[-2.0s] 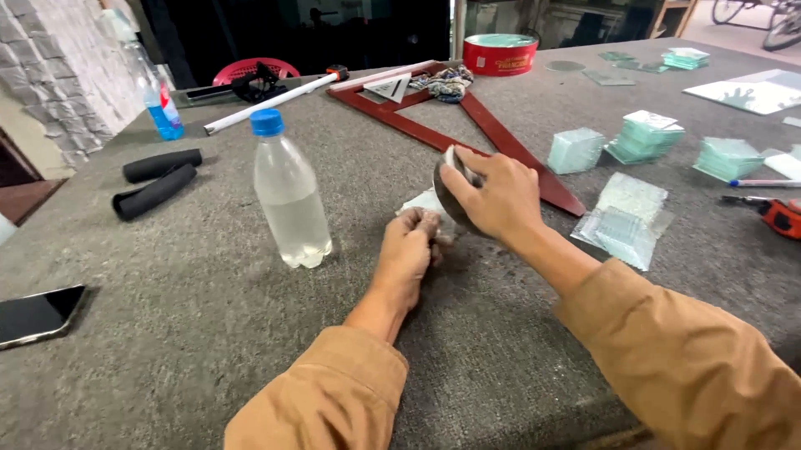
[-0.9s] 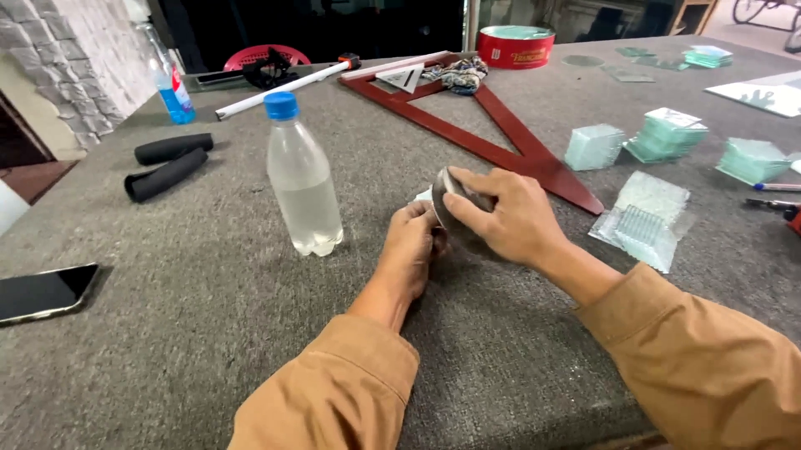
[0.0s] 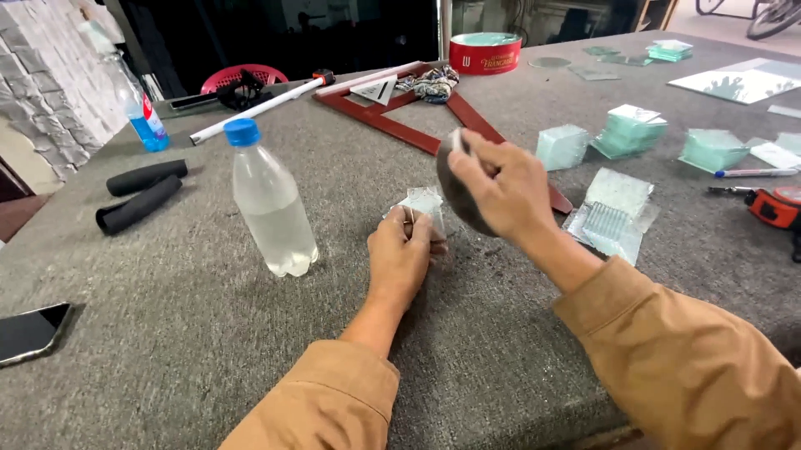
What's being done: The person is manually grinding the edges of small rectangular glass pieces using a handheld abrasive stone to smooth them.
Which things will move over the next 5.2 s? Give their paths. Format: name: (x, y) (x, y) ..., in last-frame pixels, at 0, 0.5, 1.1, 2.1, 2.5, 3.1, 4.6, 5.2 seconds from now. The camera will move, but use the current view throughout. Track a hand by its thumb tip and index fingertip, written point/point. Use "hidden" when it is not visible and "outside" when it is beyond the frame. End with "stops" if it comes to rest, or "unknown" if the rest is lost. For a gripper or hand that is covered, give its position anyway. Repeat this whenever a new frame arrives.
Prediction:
broken round abrasive stone: (461, 183) (459, 172) (447, 196) (476, 154) (487, 163) (459, 164) (453, 184) (454, 183)
small rectangular glass piece: (425, 212) (447, 216) (440, 224) (450, 206) (417, 205) (450, 220) (450, 233) (451, 229)
left hand: (429, 214)/(434, 227) (445, 226)/(444, 228) (442, 227)/(440, 231) (453, 218)/(453, 224) (423, 206)/(411, 205) (448, 226)/(448, 221) (448, 238)/(445, 237) (448, 237)/(444, 235)
right hand: (450, 155)/(460, 133) (441, 146)/(455, 134) (434, 159)/(447, 147) (476, 114)/(478, 117) (484, 119)/(481, 149) (448, 141)/(465, 122) (444, 138)/(455, 137) (436, 145)/(450, 141)

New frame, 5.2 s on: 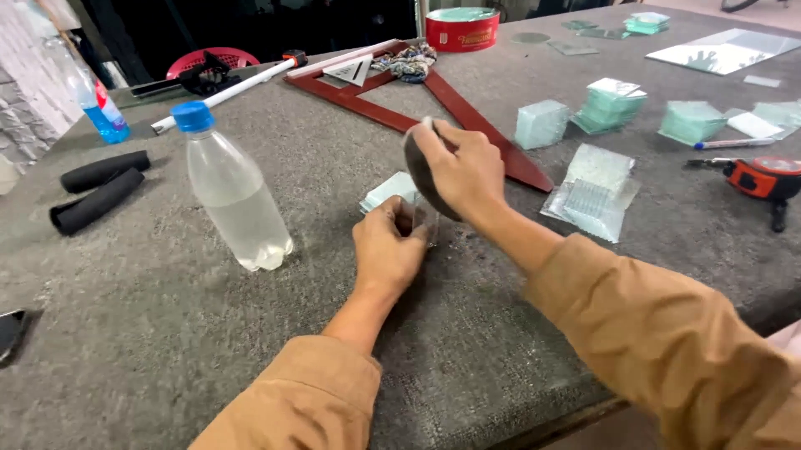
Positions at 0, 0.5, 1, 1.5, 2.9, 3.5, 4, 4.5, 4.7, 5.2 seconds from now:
broken round abrasive stone: (425, 171) (416, 183) (431, 162) (408, 187) (410, 204) (405, 180) (413, 216) (409, 200) stops
small rectangular glass piece: (425, 220) (423, 223) (417, 212) (377, 186) (395, 223) (402, 223) (388, 218) (396, 219) stops
left hand: (423, 228)/(419, 226) (422, 229)/(419, 224) (414, 214)/(409, 209) (375, 183)/(378, 187) (386, 205)/(396, 209) (392, 207)/(401, 211) (390, 207)/(396, 211) (394, 208)/(402, 213) (387, 207)/(397, 211) (398, 216)/(405, 214)
right hand: (404, 131)/(419, 128) (394, 144)/(412, 133) (423, 123)/(436, 111) (398, 178)/(408, 137) (385, 179)/(403, 162) (386, 159)/(402, 142) (391, 196)/(403, 171) (389, 184)/(405, 158) stops

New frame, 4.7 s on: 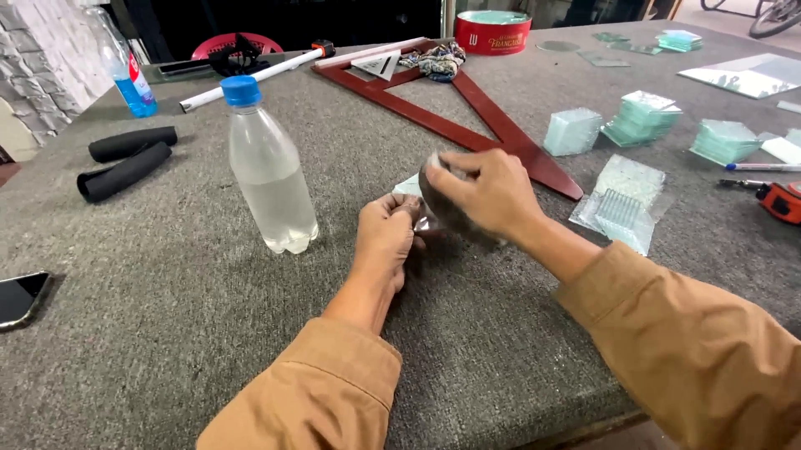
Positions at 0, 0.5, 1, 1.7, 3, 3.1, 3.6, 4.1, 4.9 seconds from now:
broken round abrasive stone: (444, 200) (441, 200) (451, 178) (444, 185) (424, 184) (448, 167) (417, 220) (446, 164) (439, 202)
small rectangular glass piece: (423, 219) (422, 217) (435, 222) (408, 193) (416, 238) (429, 212) (428, 214) (426, 216) hidden
left hand: (416, 204)/(425, 208) (426, 213)/(433, 212) (423, 206)/(428, 208) (406, 187)/(422, 201) (431, 205)/(434, 221) (428, 196)/(433, 222) (441, 209)/(443, 218) (440, 210)/(439, 226) (439, 207)/(449, 223)
right hand: (424, 182)/(436, 163) (420, 185)/(436, 157) (431, 166)/(445, 142) (439, 182)/(442, 132) (418, 179)/(422, 148) (426, 155)/(430, 129) (408, 201)/(411, 164) (429, 147)/(439, 121) (428, 185)/(436, 161)

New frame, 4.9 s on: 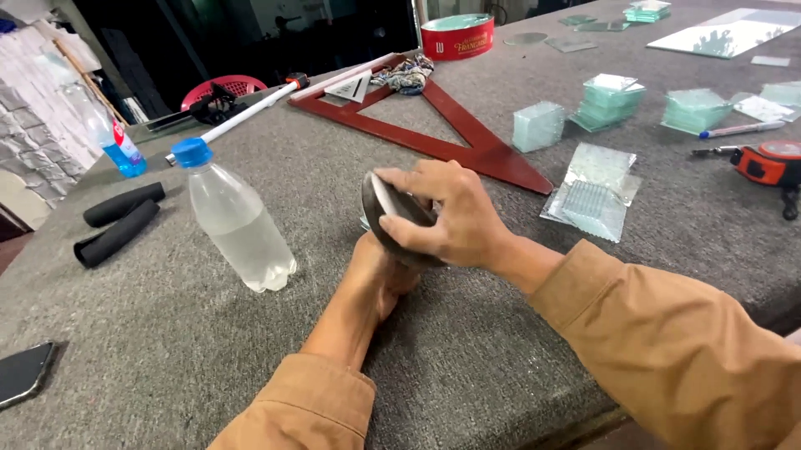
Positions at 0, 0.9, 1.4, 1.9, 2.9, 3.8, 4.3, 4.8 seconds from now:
broken round abrasive stone: (394, 216) (405, 207) (411, 185) (407, 210) (399, 208) (457, 162) (452, 168) (414, 182)
small rectangular glass piece: hidden (373, 212) (400, 225) (382, 220) (381, 221) (409, 214) (428, 209) (413, 222)
left hand: (403, 219)/(414, 232) (382, 209)/(368, 200) (378, 208)/(392, 211) (376, 207)/(391, 211) (377, 205)/(392, 209) (389, 209)/(391, 201) (453, 227)/(425, 193) (422, 215)/(432, 225)
right hand: (379, 203)/(387, 176) (388, 207)/(398, 165) (393, 175)/(408, 149) (385, 194)/(405, 163) (375, 191)/(398, 161) (453, 109)/(456, 147) (449, 114)/(451, 155) (399, 147)/(408, 130)

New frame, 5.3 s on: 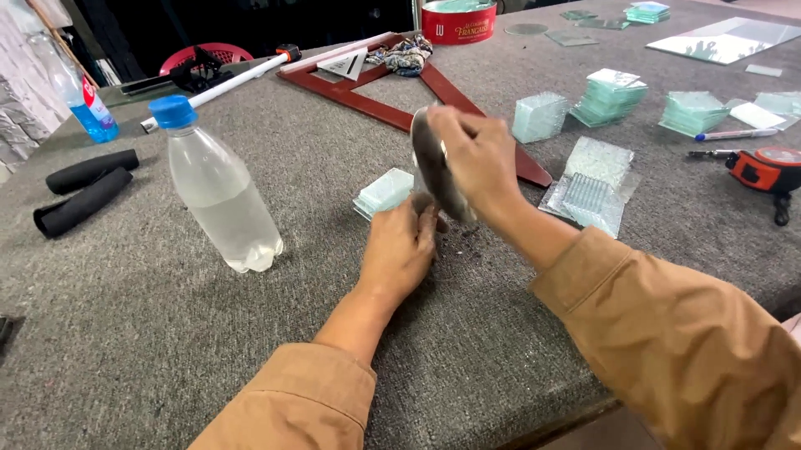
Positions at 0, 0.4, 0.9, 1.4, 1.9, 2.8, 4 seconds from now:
broken round abrasive stone: (436, 165) (417, 193) (425, 163) (419, 197) (428, 172) (525, 103) (615, 90)
small rectangular glass piece: (422, 200) (419, 203) (415, 208) (417, 208) (418, 207) (363, 153) (391, 183)
left hand: (421, 214)/(425, 217) (423, 219)/(427, 230) (423, 217)/(428, 232) (419, 220)/(425, 233) (426, 217)/(433, 226) (354, 147)/(389, 175) (398, 212)/(373, 155)
right hand: (426, 129)/(426, 155) (407, 134)/(408, 144) (412, 119)/(411, 128) (405, 134)/(409, 134) (417, 128)/(412, 135) (553, 42)/(532, 90) (658, 76)/(604, 65)

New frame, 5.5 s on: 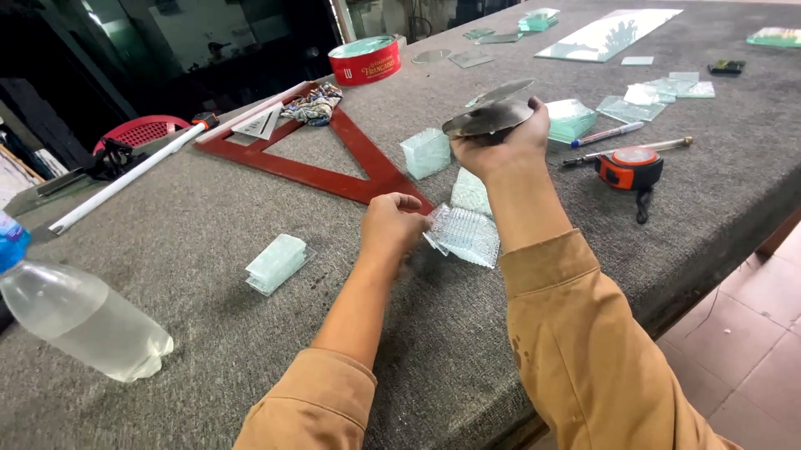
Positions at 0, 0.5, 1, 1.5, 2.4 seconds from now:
broken round abrasive stone: (489, 111) (420, 144) (402, 158) (396, 163) outside
small rectangular glass piece: (437, 222) (322, 289) (337, 301) (337, 301) hidden
clear water bottle with blue cap: (73, 312) (73, 312) (73, 312) (191, 200) outside
left hand: (431, 226)/(420, 209) (321, 287)/(316, 275) (46, 243)/outside (242, 227)/(175, 203) outside/(793, 419)
right hand: (529, 99)/(492, 103) (454, 125)/(424, 134) (420, 132)/(383, 134) (418, 137)/(390, 137) outside

